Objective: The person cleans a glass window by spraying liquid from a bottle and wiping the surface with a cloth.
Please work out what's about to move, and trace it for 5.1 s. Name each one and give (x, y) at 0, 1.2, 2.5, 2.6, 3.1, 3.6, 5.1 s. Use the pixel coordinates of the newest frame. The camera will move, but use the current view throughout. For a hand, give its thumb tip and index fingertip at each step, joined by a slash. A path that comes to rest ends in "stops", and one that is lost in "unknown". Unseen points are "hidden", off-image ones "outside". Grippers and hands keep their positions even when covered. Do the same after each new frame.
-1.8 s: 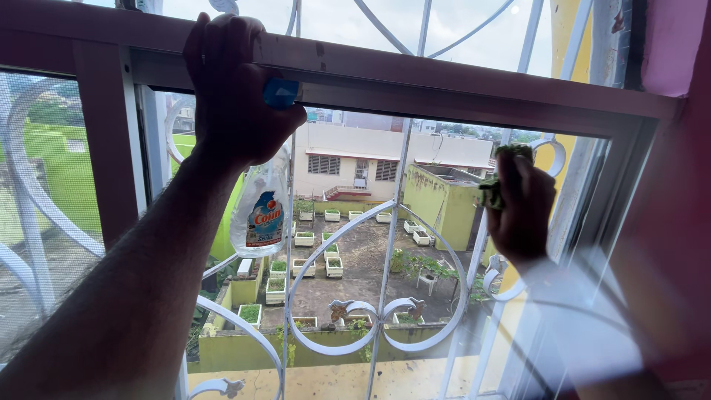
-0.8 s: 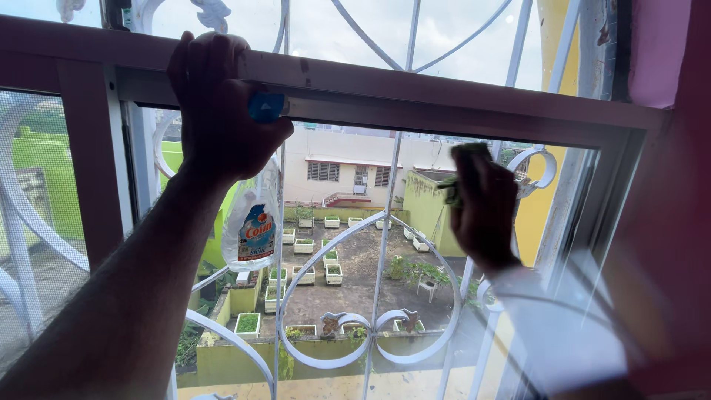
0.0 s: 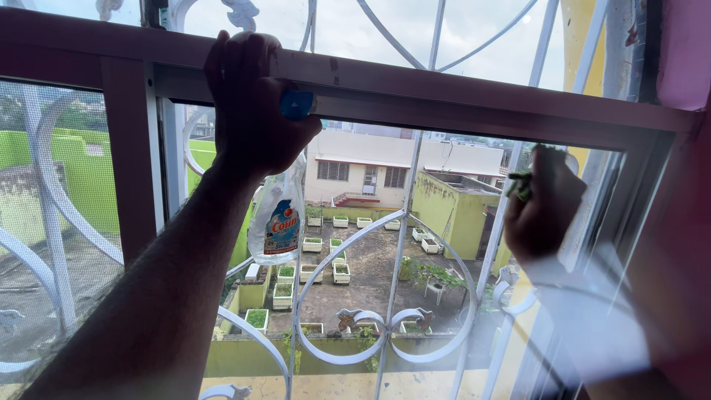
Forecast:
clear spray bottle with blue nozzle: (279, 209) (275, 209) (279, 206) (275, 205) (268, 198) (275, 227) (201, 288)
green cloth: (531, 178) (580, 187) (519, 186) (480, 190) (526, 181) (525, 188) (344, 156)
left hand: (312, 116)/(300, 104) (301, 114)/(293, 103) (303, 120)/(292, 108) (300, 117)/(281, 103) (299, 119)/(287, 102) (295, 148)/(282, 144) (236, 221)/(225, 201)
right hand: (525, 187)/(544, 146) (565, 194)/(591, 158) (501, 197)/(536, 166) (468, 205)/(493, 171) (514, 199)/(531, 161) (513, 204)/(540, 165) (345, 170)/(344, 131)

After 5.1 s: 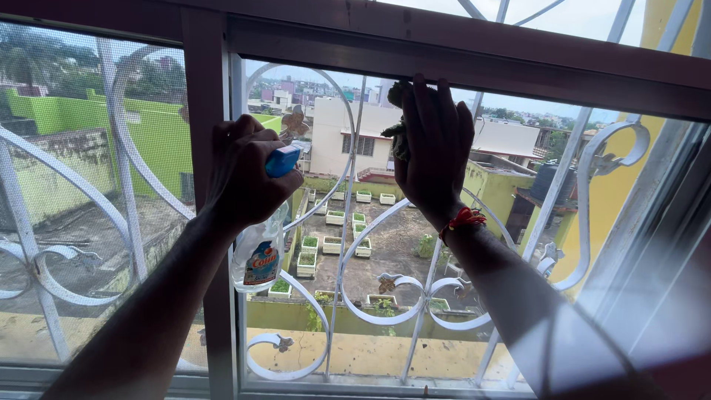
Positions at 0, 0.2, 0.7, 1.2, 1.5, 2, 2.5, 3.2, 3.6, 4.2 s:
clear spray bottle with blue nozzle: (262, 242) (265, 261) (251, 244) (234, 231) (233, 234) (243, 258) (246, 248) (252, 246) (247, 252) (243, 259)
green cloth: (404, 118) (404, 118) (457, 105) (466, 88) (339, 100) (298, 114) (301, 115) (316, 89) (293, 154) (273, 203)
left hand: (295, 181)/(283, 160) (295, 191)/(286, 177) (282, 195)/(268, 190) (267, 180)/(253, 171) (259, 173)/(247, 159) (265, 181)/(250, 174) (271, 177)/(252, 177) (265, 177)/(253, 169) (263, 183)/(250, 173) (261, 183)/(249, 182)
right hand: (403, 132)/(408, 90) (404, 131)/(408, 90) (418, 74)/(428, 20) (361, 52)/(362, 7) (314, 78)/(301, 44) (298, 118)/(283, 97) (303, 126)/(293, 105) (322, 112)/(313, 81) (295, 160)/(285, 141) (283, 201)/(268, 186)

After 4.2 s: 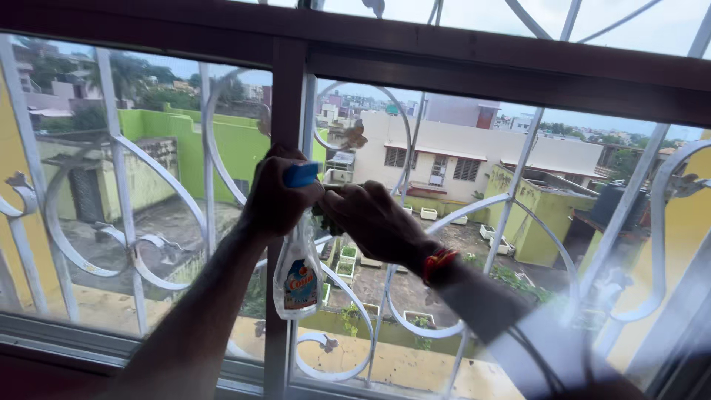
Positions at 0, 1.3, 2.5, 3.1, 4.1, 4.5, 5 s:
clear spray bottle with blue nozzle: (298, 262) (279, 310) (306, 297) (316, 332) (340, 309) (340, 333) (329, 345)
green cloth: (330, 211) (322, 260) (430, 206) (526, 185) (482, 211) (434, 265) (416, 261)
left hand: (319, 191)/(308, 190) (303, 239)/(288, 238) (313, 239)/(302, 235) (336, 271)/(326, 261) (359, 262)/(351, 243) (355, 280)/(345, 265) (349, 290)/(343, 280)
right hand: (339, 210)/(326, 195) (328, 271)/(326, 254) (422, 223)/(420, 204) (512, 205)/(524, 174) (482, 224)/(478, 204) (444, 259)/(437, 245) (429, 271)/(426, 241)

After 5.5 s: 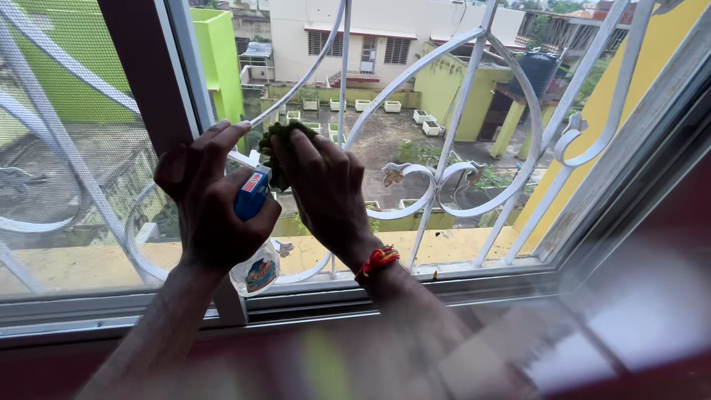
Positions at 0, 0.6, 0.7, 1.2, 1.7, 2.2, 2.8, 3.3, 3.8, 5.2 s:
clear spray bottle with blue nozzle: (254, 251) (255, 261) (250, 264) (275, 260) (326, 253) (353, 251) (359, 244) (359, 248) (355, 246) (372, 250)
green cloth: (283, 152) (302, 138) (263, 144) (525, 122) (486, 127) (396, 129) (429, 133) (516, 150) (509, 135) (560, 145)
left hand: (267, 197)/(256, 186) (271, 207)/(263, 186) (270, 209)/(265, 185) (292, 208)/(283, 194) (336, 203)/(329, 191) (370, 205)/(362, 195) (375, 198)/(369, 185) (377, 200)/(370, 190) (382, 200)/(374, 190) (392, 209)/(384, 193)
right hand: (304, 171)/(291, 133) (309, 157)/(309, 127) (273, 170)/(260, 137) (495, 127)/(539, 106) (469, 145)/(494, 110) (401, 151)/(418, 115) (425, 157)/(449, 122) (474, 158)/(528, 131) (495, 155)/(523, 125) (533, 155)/(567, 133)

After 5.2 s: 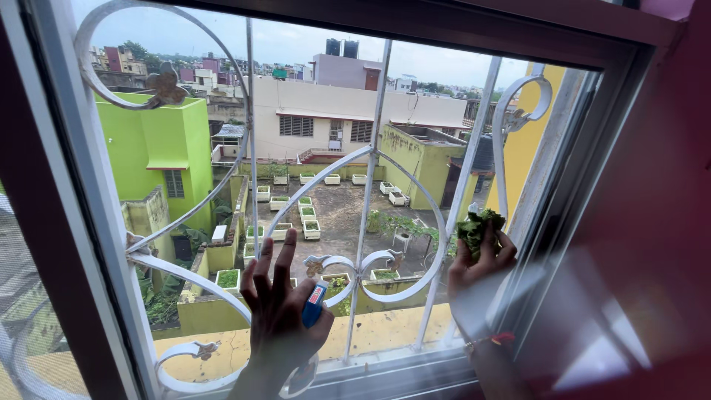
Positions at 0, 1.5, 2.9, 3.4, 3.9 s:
clear spray bottle with blue nozzle: (300, 358) (348, 350) (349, 333) (346, 324) (348, 312)
green cloth: (479, 232) (547, 235) (513, 226) (405, 260) (449, 236)
left hand: (321, 310)/(314, 292) (365, 312)/(365, 302) (377, 287)/(368, 271) (367, 282)/(359, 270) (353, 259)/(344, 251)
right hand: (457, 242)/(483, 221) (538, 245)/(554, 238) (502, 233)/(524, 215) (416, 271)/(418, 240) (441, 252)/(461, 222)

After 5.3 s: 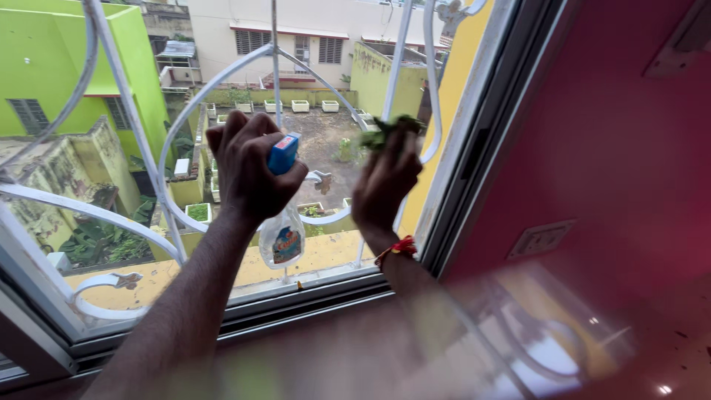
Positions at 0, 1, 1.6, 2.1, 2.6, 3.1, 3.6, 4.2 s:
clear spray bottle with blue nozzle: (281, 222) (269, 227) (268, 231) (270, 229) (270, 230) (273, 233) (273, 238) (276, 242)
green cloth: (391, 136) (330, 159) (362, 162) (367, 156) (373, 148) (411, 141) (442, 135) (459, 139)
left hand: (296, 164)/(285, 159) (287, 168)/(277, 163) (292, 171)/(280, 167) (291, 174)/(277, 169) (292, 177)/(279, 169) (300, 184)/(287, 175) (299, 184)/(286, 175) (306, 191)/(297, 178)
right hand: (372, 156)/(398, 126) (342, 174)/(344, 143) (369, 174)/(372, 146) (373, 170)/(381, 137) (369, 165)/(391, 134) (393, 156)/(416, 149) (421, 139)/(438, 143) (432, 143)/(463, 135)

